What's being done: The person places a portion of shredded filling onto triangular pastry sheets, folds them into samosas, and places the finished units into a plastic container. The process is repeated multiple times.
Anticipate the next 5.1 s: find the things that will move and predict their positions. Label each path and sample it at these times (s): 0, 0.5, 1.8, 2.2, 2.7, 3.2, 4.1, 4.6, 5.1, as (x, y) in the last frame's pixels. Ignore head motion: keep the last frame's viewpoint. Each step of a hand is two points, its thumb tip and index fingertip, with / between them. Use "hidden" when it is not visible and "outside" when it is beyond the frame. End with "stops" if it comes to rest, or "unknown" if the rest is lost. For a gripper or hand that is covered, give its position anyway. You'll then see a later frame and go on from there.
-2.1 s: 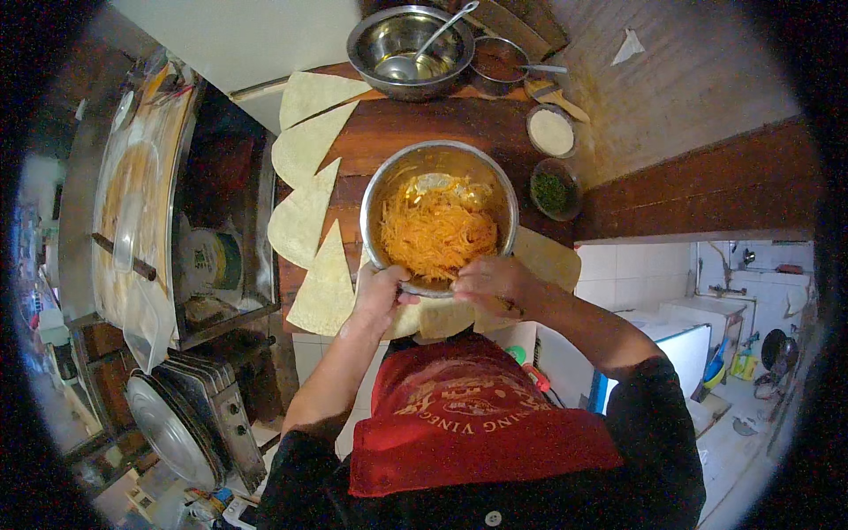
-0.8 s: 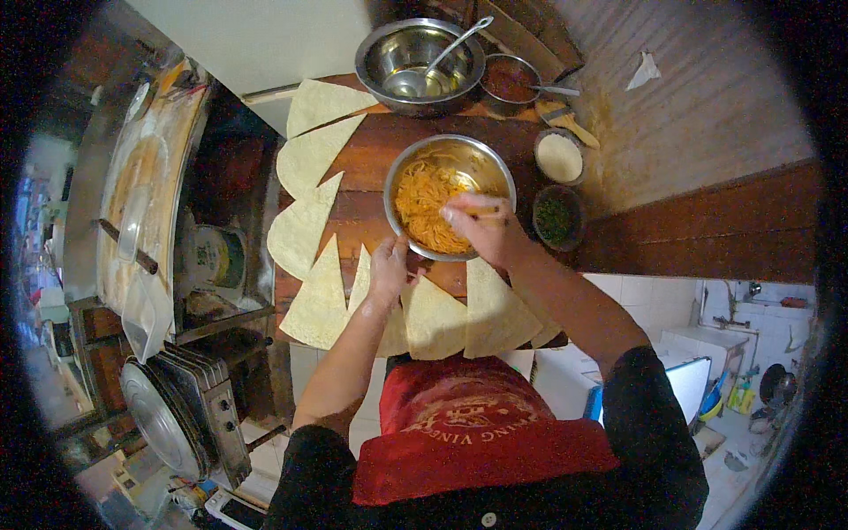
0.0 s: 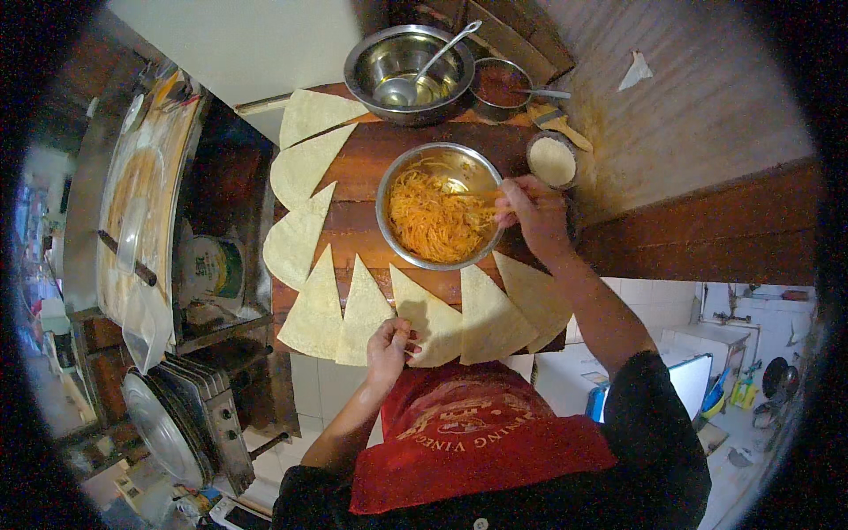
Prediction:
steel bowl of shredded filling: (441, 205) (445, 205) (462, 186) stops
pair of wooden chopsticks: (493, 197) (497, 200) (511, 187) stops
triangular pastry sheet: (429, 319) (429, 319) (429, 319) (426, 322) (406, 264) stops
portion of orange shredded filling: hidden hidden hidden hidden hidden hidden hidden (489, 184) (398, 271)
left hand: (404, 325)/(411, 326) (413, 263)/(406, 255) (361, 338)/(345, 320) (395, 342)/(396, 331) (392, 251)/(389, 234) (378, 296)/(365, 284) (384, 299)/(371, 287) (375, 299)/(365, 290) (369, 294)/(360, 286)
right hand: (507, 184)/(503, 192) (505, 178)/(503, 188) (449, 355)/(446, 358) (435, 351)/(437, 343) (397, 334)/(398, 335) (452, 214)/(462, 176) (460, 213)/(471, 179) (474, 197)/(479, 179) (406, 281)/(398, 251)

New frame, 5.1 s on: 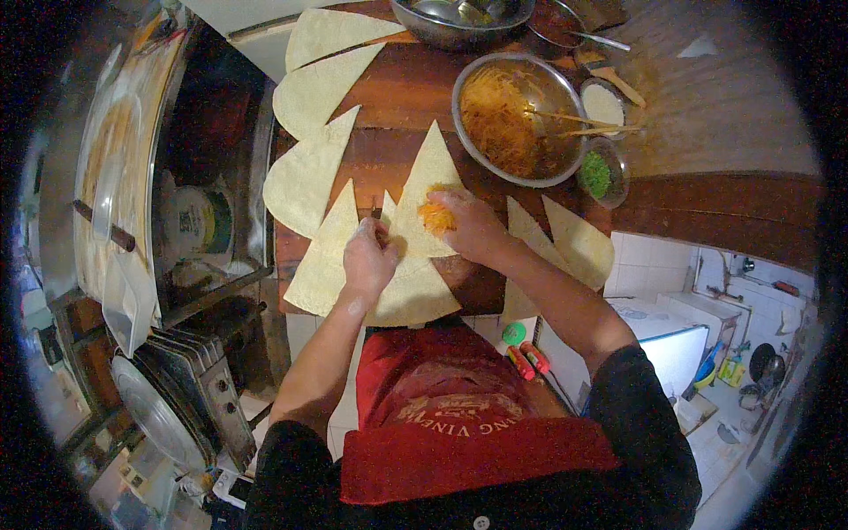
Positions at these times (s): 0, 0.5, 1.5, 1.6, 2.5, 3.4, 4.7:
portion of orange shredded filling: (436, 213) (430, 196) (436, 201) stops
left hand: (395, 241)/(383, 233) (431, 244)/(430, 218) (432, 253)/(434, 230) (430, 256)/(431, 232) (436, 271)/(443, 247) (426, 271)/(431, 240) (401, 252)/(381, 237)
right hand: (444, 226)/(434, 190) (436, 190)/(436, 184) (463, 214)/(465, 204) (465, 204)/(468, 192) (529, 143)/(532, 134) (501, 161)/(504, 145) (467, 240)/(479, 235)

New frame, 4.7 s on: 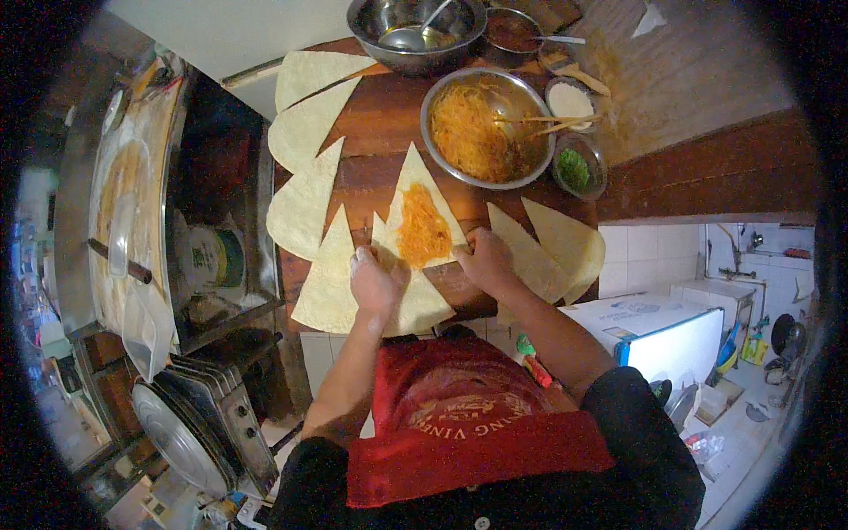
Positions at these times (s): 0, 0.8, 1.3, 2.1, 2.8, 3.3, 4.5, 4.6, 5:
portion of orange shredded filling: (423, 225) (423, 226) (422, 226) (422, 226) (421, 218) (424, 228) (421, 208) stops
left hand: (396, 267)/(376, 255) (405, 265)/(400, 255) (417, 269)/(381, 242) (397, 265)/(377, 241) (418, 275)/(417, 253) (399, 273)/(379, 257) (424, 267)/(430, 245) (421, 273)/(428, 247) (418, 271)/(424, 246)
right hand: (458, 250)/(470, 244) (444, 258)/(449, 248) (492, 170)/(496, 148) (472, 192)/(476, 176) (435, 254)/(432, 242) (470, 250)/(473, 237) (443, 271)/(438, 255) (446, 264)/(440, 249) (453, 279)/(439, 248)

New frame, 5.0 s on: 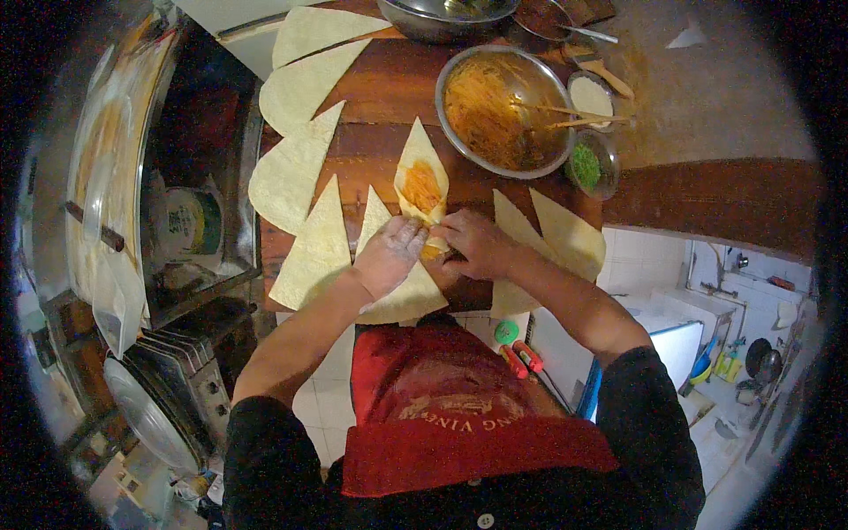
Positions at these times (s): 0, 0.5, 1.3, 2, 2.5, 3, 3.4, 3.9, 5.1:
triangular pastry sheet: (423, 195) (420, 188) (418, 178) (418, 193) (419, 190) (415, 183) (416, 169) (406, 156) (106, 313)
left hand: (410, 254)/(421, 228) (415, 237)/(412, 216) (416, 224)/(422, 205) (415, 239)/(423, 218) (417, 217)/(409, 190) (409, 209)/(418, 178) (405, 198)/(412, 164) (392, 164)/(392, 163) (117, 338)/(116, 334)
right hand: (448, 266)/(436, 231) (435, 237)/(435, 218) (440, 211)/(447, 196) (440, 234)/(447, 218) (446, 213)/(438, 191) (439, 212)/(429, 182) (436, 192)/(430, 162) (418, 183)/(427, 155) (112, 307)/(117, 290)

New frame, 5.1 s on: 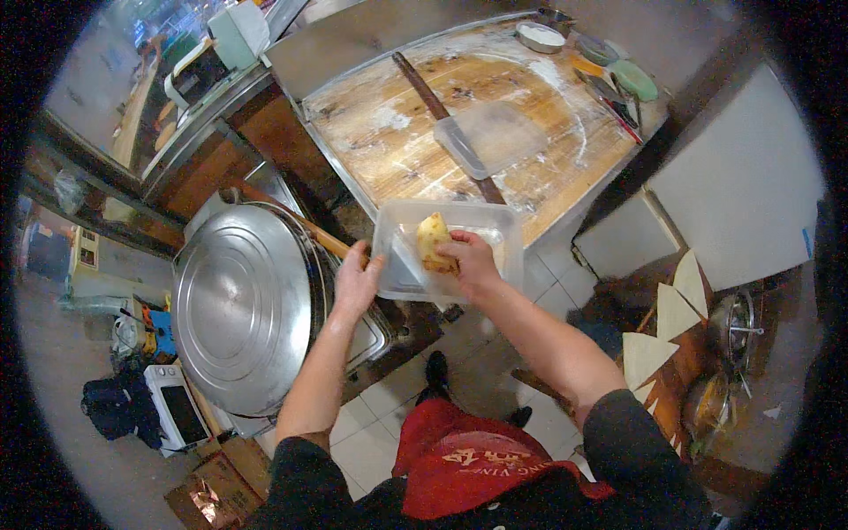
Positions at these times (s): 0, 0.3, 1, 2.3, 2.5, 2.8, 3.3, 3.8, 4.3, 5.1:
triangular pastry sheet: (433, 242) (413, 240) (408, 237) hidden hidden hidden hidden hidden hidden hidden
triangular pastry sheet: hidden hidden hidden (640, 451) (675, 441) (659, 428) stops
clear plastic container: (448, 252) (459, 251) (459, 242) (481, 265) stops
portion of orange shredded filling: hidden hidden hidden hidden hidden hidden hidden (697, 403) (704, 405) (656, 426)
left hand: (381, 258)/(367, 243) (405, 277)/(386, 245) (405, 278)/(386, 251) (642, 447)/(643, 446) (674, 439)/(679, 437) (639, 422)/(633, 417) (616, 445)/(616, 437) (628, 430)/(627, 420) stops
right hand: (438, 245)/(447, 234) (409, 248)/(425, 236) (424, 249)/(428, 231) (636, 460)/(637, 453) (663, 449)/(659, 439) (652, 444)/(662, 436) (692, 397)/(701, 379) (697, 406)/(704, 395) (701, 411)/(708, 403) (657, 437)/(663, 424)

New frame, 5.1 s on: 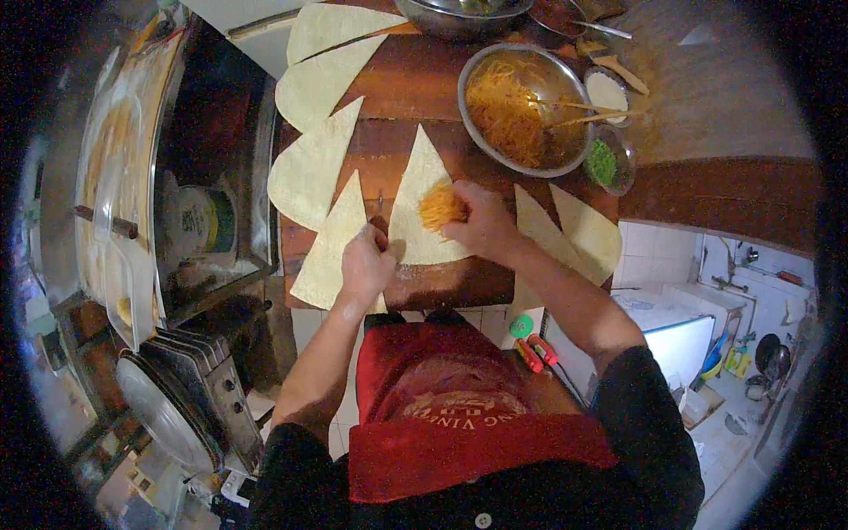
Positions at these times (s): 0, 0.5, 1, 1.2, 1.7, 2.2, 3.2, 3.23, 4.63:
left hand: (399, 245)/(382, 247) (425, 242)/(422, 217) (418, 252)/(415, 223) (411, 223)/(410, 190) (402, 242)/(404, 215) (421, 254)/(423, 230) (395, 258)/(384, 243) (397, 257)/(385, 243) (400, 263)/(387, 250)
right hand: (449, 225)/(445, 197) (435, 207)/(436, 188) (448, 215)/(456, 203) (462, 220)/(466, 205) (459, 226)/(457, 213) (450, 233)/(445, 217) (478, 236)/(486, 220) (477, 238)/(486, 221) (516, 135)/(515, 118)

